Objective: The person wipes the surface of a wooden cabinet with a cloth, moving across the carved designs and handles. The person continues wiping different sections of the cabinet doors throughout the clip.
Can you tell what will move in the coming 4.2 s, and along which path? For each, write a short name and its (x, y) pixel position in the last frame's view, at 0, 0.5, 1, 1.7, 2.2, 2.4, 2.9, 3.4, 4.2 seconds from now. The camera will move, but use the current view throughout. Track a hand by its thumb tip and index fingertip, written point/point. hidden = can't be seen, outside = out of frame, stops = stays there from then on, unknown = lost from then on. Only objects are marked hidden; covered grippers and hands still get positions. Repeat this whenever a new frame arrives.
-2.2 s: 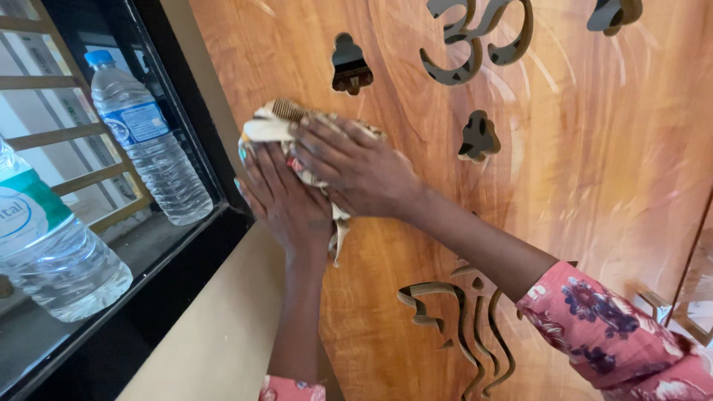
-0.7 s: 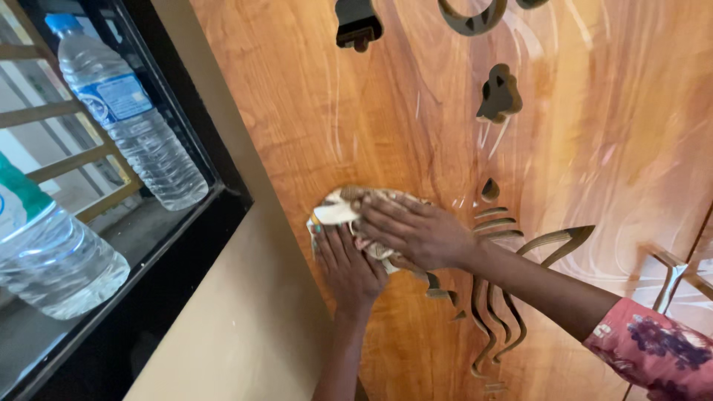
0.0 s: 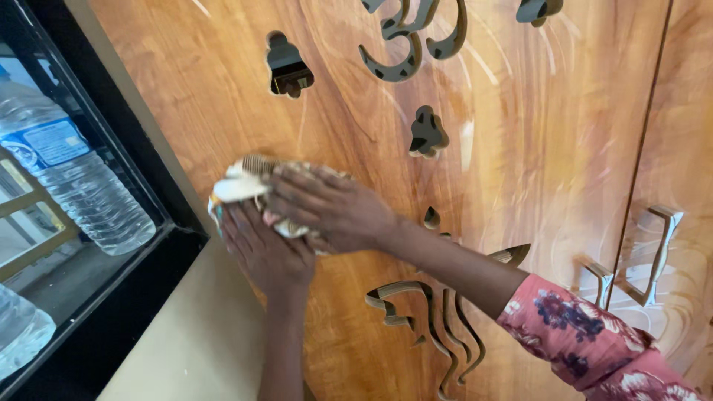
cream and brown patterned cloth: (265, 195) (388, 136) (288, 147) (347, 239) (408, 152) (416, 162) (410, 155) (413, 156) (409, 229)
left hand: (290, 223)/(249, 194) (383, 166)/(369, 118) (301, 183)/(260, 153) (366, 264)/(325, 239) (404, 186)/(397, 148) (419, 189)/(408, 152) (422, 178)/(411, 149) (430, 191)/(413, 151) (422, 257)/(408, 231)
right hand: (304, 239)/(270, 201) (398, 177)/(397, 124) (319, 194)/(289, 154) (380, 278)/(350, 248) (428, 207)/(417, 166) (436, 213)/(429, 180) (442, 196)/(436, 167) (447, 210)/(435, 180) (436, 275)/(419, 250)

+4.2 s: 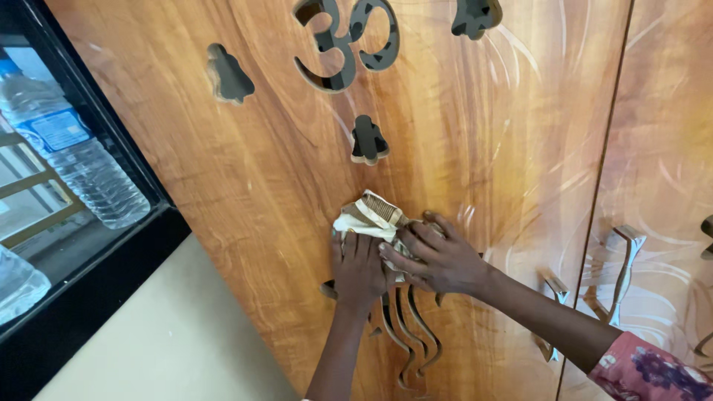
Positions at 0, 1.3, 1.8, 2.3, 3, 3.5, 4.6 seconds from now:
cream and brown patterned cloth: (377, 225) (239, 118) (202, 214) (309, 169) (210, 152) (268, 258) (295, 120)
left hand: (389, 252)/(377, 227) (249, 163)/(241, 130) (228, 247)/(209, 228) (342, 201)/(313, 163) (222, 173)/(190, 135) (291, 277)/(261, 248) (317, 145)/(292, 103)
right hand: (402, 271)/(384, 246) (275, 168)/(256, 119) (240, 238)/(212, 212) (341, 202)/(329, 165) (237, 175)/(214, 132) (294, 283)/(273, 251) (325, 155)/(307, 107)

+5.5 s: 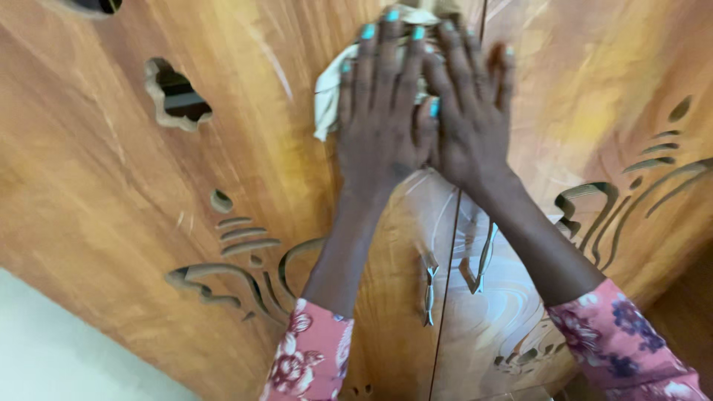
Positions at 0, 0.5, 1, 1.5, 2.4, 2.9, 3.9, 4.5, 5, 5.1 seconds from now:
cream and brown patterned cloth: (401, 61) (403, 217) (297, 188) (118, 250) (262, 357) (340, 320) (352, 311) (355, 294) (313, 262) (269, 251)
left hand: (422, 94)/(411, 35) (415, 248)/(413, 214) (298, 225)/(287, 192) (104, 294)/(88, 262) (246, 396)/(220, 377) (350, 371)/(328, 342) (364, 331)/(341, 323) (357, 319)/(338, 318) (323, 297)/(291, 292) (302, 289)/(266, 276)
right hand: (424, 99)/(428, 44) (416, 250)/(427, 212) (309, 223)/(314, 186) (129, 277)/(109, 240) (260, 386)/(228, 379) (374, 350)/(344, 333) (378, 333)/(364, 324) (373, 316)/(344, 310) (336, 294)/(307, 281) (312, 284)/(283, 266)

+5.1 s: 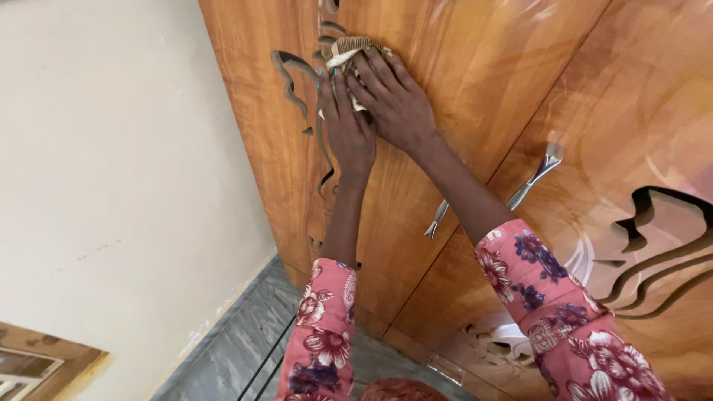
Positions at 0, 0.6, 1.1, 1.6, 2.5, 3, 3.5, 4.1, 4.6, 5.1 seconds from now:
cream and brown patterned cloth: (352, 62) (332, 163) (322, 91) (318, 105) (352, 125) (353, 195) (260, 81) (240, 56) (288, 174) outside
left hand: (356, 109)/(340, 79) (328, 176)/(311, 159) (298, 121)/(279, 97) (297, 123)/(283, 100) (333, 153)/(325, 130) (327, 209)/(324, 204) (268, 110)/(251, 91) (218, 79)/(196, 66) (272, 190)/(264, 175) (204, 26)/outside
right hand: (364, 110)/(354, 79) (324, 180)/(318, 169) (308, 122)/(290, 105) (302, 118)/(290, 101) (347, 141)/(338, 127) (331, 208)/(321, 196) (270, 92)/(253, 76) (206, 71)/(200, 60) (265, 196)/(256, 177) (216, 18)/outside

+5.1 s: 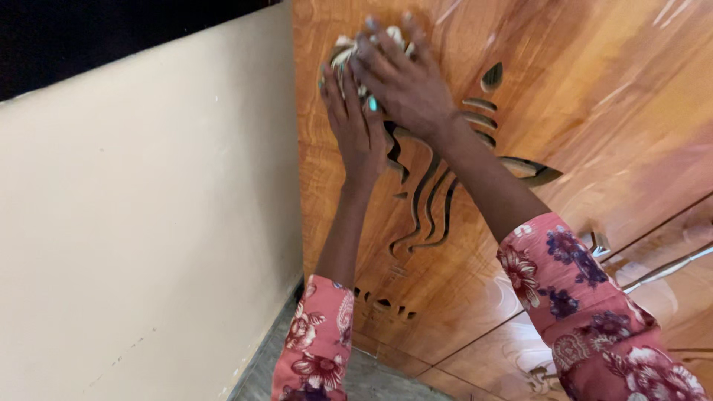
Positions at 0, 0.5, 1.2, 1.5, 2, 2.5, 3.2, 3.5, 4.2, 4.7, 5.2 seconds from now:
cream and brown patterned cloth: (363, 56) (299, 136) (353, 252) (421, 266) (607, 183) (478, 272) (385, 274) (370, 163) (354, 242) (342, 115) (323, 205)
left hand: (371, 103)/(343, 71) (312, 172)/(285, 148) (377, 273)/(352, 258) (451, 297)/(425, 273) (594, 231)/(594, 199) (475, 294)/(470, 275) (397, 284)/(384, 267) (386, 192)/(374, 166) (345, 253)/(336, 235) (346, 162)/(331, 134) (321, 219)/(306, 203)
right hand: (371, 91)/(357, 64) (298, 169)/(283, 144) (367, 271)/(350, 256) (442, 291)/(424, 271) (591, 218)/(612, 192) (472, 290)/(478, 273) (403, 308)/(391, 285) (379, 225)/(372, 194) (356, 262)/(343, 246) (354, 159)/(338, 133) (331, 228)/(316, 207)

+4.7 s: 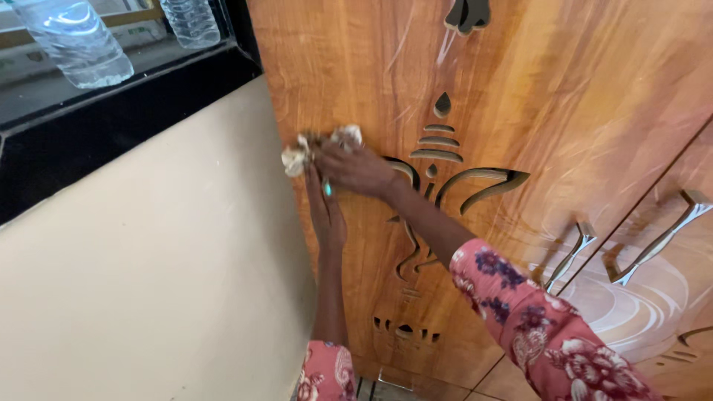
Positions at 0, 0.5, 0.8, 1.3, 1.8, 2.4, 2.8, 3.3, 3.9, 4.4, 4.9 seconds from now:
cream and brown patterned cloth: (319, 147) (320, 232) (384, 290) (509, 231) (521, 246) (514, 262) (636, 169) (586, 236) (645, 188) (634, 211) (679, 173)
left hand: (329, 189)/(311, 166) (320, 244)/(304, 233) (375, 299)/(373, 293) (505, 267)/(495, 243) (524, 273)/(516, 256) (536, 291)/(511, 270) (643, 221)/(618, 191) (577, 263)/(561, 236) (619, 217)/(618, 195) (593, 235)/(599, 213) (645, 215)/(650, 185)
right hand: (338, 184)/(319, 164) (331, 252)/(314, 235) (388, 308)/(376, 297) (513, 255)/(505, 237) (526, 277)/(523, 255) (540, 294)/(523, 270) (645, 243)/(637, 198) (589, 267)/(584, 249) (628, 218)/(644, 192) (608, 220)/(629, 204) (645, 203)/(675, 181)

